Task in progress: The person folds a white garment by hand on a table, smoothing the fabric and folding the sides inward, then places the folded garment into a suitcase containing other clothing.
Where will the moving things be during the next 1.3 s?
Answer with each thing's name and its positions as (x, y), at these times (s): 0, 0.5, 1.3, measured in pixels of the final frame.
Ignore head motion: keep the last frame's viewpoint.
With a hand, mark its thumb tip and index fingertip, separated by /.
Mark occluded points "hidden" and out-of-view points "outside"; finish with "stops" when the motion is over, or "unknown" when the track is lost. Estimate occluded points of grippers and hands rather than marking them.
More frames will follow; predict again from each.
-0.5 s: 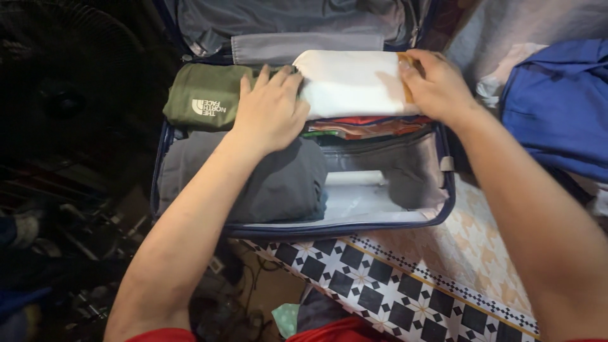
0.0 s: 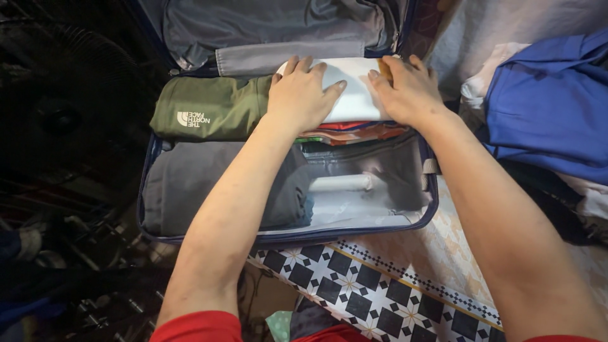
left hand: (342, 87)/(322, 65) (340, 87)/(321, 65) (414, 127)/(412, 101)
right hand: (372, 75)/(387, 58) (374, 73)/(382, 60) (465, 195)/(456, 175)

